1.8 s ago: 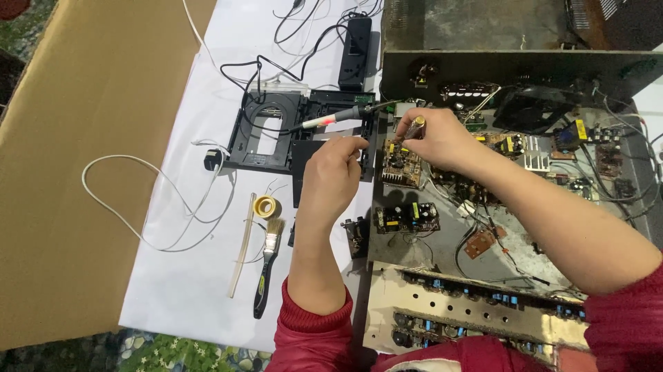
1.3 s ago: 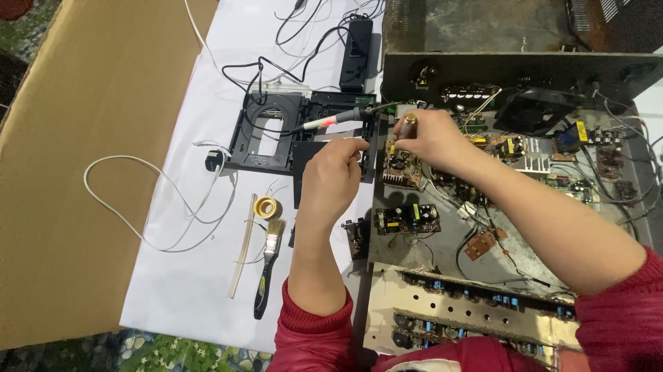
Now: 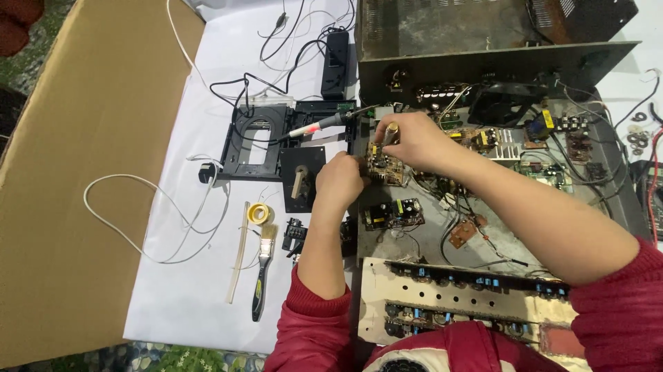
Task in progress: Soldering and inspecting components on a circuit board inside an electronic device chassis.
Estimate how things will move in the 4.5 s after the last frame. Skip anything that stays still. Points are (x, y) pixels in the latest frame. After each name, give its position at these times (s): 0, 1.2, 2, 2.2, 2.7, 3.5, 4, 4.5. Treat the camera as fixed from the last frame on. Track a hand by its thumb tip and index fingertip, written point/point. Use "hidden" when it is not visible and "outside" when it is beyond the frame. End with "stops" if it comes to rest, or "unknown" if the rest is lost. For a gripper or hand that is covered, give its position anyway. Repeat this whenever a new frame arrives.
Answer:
clear tester screwdriver with yellow cap: (390, 136) (388, 137) (385, 137) (383, 140) (374, 144) (405, 150) (395, 150) (402, 151)
left hand: (354, 180)/(355, 171) (356, 177)/(358, 180) (356, 177)/(359, 176) (355, 176)/(358, 175) (354, 177)/(358, 177) (352, 177)/(360, 162) (339, 165)/(337, 155) (366, 181)/(367, 163)
right hand: (384, 152)/(379, 144) (386, 151)/(381, 140) (381, 150)/(377, 142) (381, 154)/(376, 146) (371, 154)/(375, 146) (394, 165)/(392, 156) (387, 164)/(384, 156) (394, 170)/(394, 160)

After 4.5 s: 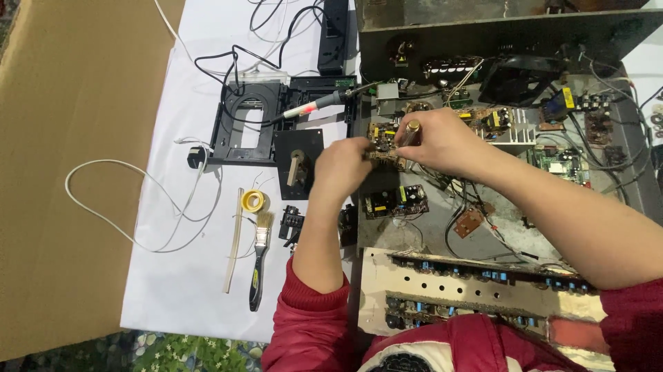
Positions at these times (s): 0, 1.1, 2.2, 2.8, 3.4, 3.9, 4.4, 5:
clear tester screwdriver with yellow cap: (407, 134) (398, 130) (404, 138) (408, 137) (407, 133) (606, 144) outside (616, 249)
left hand: (368, 166)/(369, 146) (364, 170)/(360, 148) (363, 168)/(363, 148) (362, 166)/(363, 146) (368, 169)/(375, 152) (378, 168)/(375, 150) (378, 164)/(375, 159) (378, 165)/(377, 161)
right hand: (398, 155)/(399, 143) (392, 151)/(397, 138) (399, 157)/(391, 152) (400, 152)/(397, 144) (399, 156)/(398, 147) (566, 167)/(560, 150) outside (592, 255)/(582, 246)

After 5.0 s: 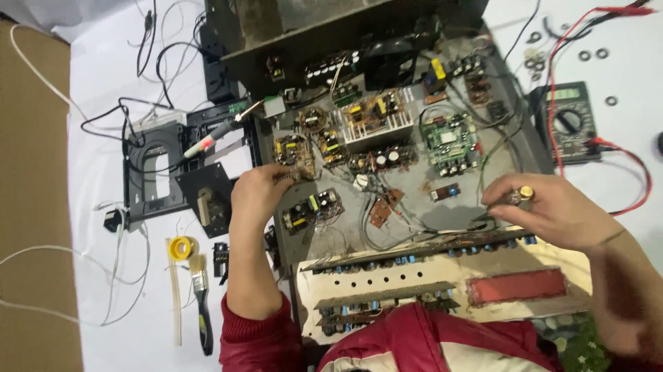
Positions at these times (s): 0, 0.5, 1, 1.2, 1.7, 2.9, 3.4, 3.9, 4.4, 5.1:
clear tester screwdriver with yellow cap: (512, 199) (628, 145) (531, 88) (490, 65) (481, 31) outside (497, 46) outside (626, 82) outside
left hand: (290, 179)/(290, 173) (287, 176)/(288, 172) (286, 179)/(285, 172) (288, 179)/(286, 173) (289, 178)/(287, 172) (351, 180)/(381, 153) (356, 169)/(382, 142) (360, 170)/(378, 146) (350, 170)/(377, 143) (351, 169)/(359, 176)
right hand: (493, 211)/(486, 204) (585, 145)/(611, 139) (509, 103)/(506, 91) (473, 83)/(475, 71) (461, 45)/(464, 42) (510, 18)/(517, 9) (477, 61)/(478, 51) (510, 14)/outside (593, 104)/(600, 84) outside

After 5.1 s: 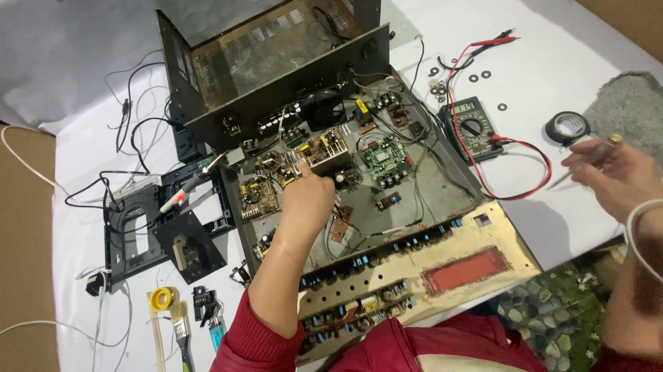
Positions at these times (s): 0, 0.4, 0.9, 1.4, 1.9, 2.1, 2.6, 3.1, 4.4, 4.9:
clear tester screwdriver with yellow cap: (588, 160) (560, 130) (584, 154) (567, 171) (584, 192) (594, 204) (594, 204) (594, 204) hidden hidden
short thin wire: hidden hidden (251, 304) (264, 305) (293, 300) (295, 329) outside (377, 349) (261, 319) (204, 357)
left hand: (306, 198)/(315, 202) (324, 238)/(324, 224) (254, 315)/(249, 297) (261, 314)/(256, 295) (284, 318)/(291, 296) (281, 330)/(287, 323) outside (365, 365)/(372, 363) (253, 328)/(252, 327) (202, 369)/(210, 369)
right hand: (571, 168)/(572, 151) (560, 147)/(563, 134) (573, 158)/(562, 152) (561, 183)/(564, 168) (539, 197)/(541, 196) (502, 232)/(504, 234) (384, 371)/(373, 355) (380, 342)/(395, 346) (446, 118)/(476, 82) unknown

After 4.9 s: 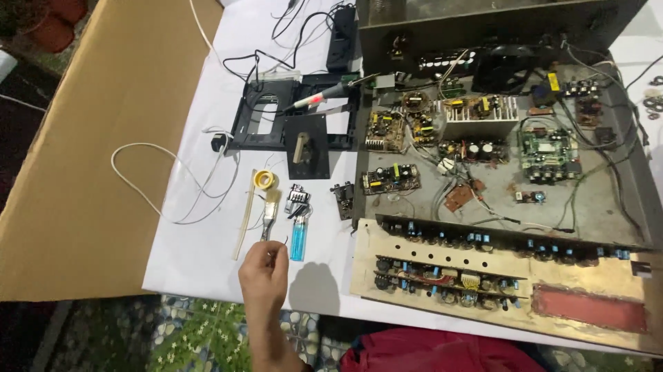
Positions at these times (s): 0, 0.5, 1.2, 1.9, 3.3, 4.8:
soldering iron with red light: (321, 96) (321, 96) (321, 96) (321, 96) hidden (605, 77)
short thin wire: (285, 242) (283, 237) (293, 235) (357, 172) (357, 170) (426, 127)
left hand: (280, 250)/(285, 253) (278, 247)/(283, 246) (297, 242)/(287, 235) (353, 178)/(355, 171) (348, 170)/(349, 158) (423, 125)/(413, 131)

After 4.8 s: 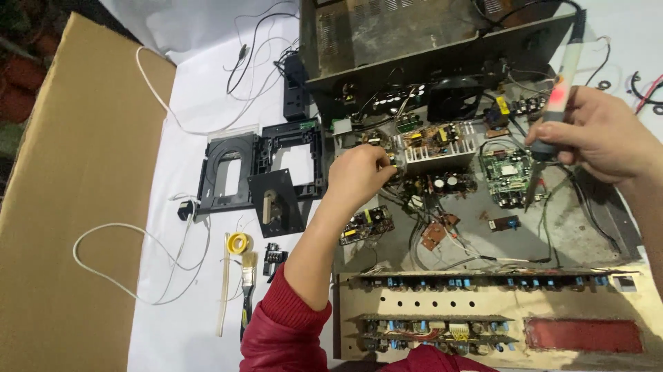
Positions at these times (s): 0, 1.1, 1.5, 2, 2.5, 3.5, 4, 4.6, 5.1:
soldering iron with red light: (555, 103) (459, 141) (463, 151) (463, 142) (470, 141) (475, 140) (485, 135) (479, 145) (461, 173)
short thin wire: (395, 167) (363, 195) (385, 203) (358, 185) (356, 184) (379, 199) (395, 195) (379, 200) (383, 237)
left hand: (391, 166)/(382, 173) (355, 195)/(356, 195) (382, 208)/(380, 210) (360, 199)/(359, 202) (356, 187)/(352, 191) (374, 200)/(371, 204) (389, 195)/(385, 205) (376, 197)/(373, 201) (374, 233)/(365, 241)
right hand: (538, 127)/(542, 118) (438, 179)/(438, 167) (445, 186)/(450, 177) (434, 166)/(445, 158) (437, 160)/(455, 145) (454, 164)/(463, 153) (456, 161)/(466, 153) (453, 169)/(463, 159) (436, 202)/(447, 183)

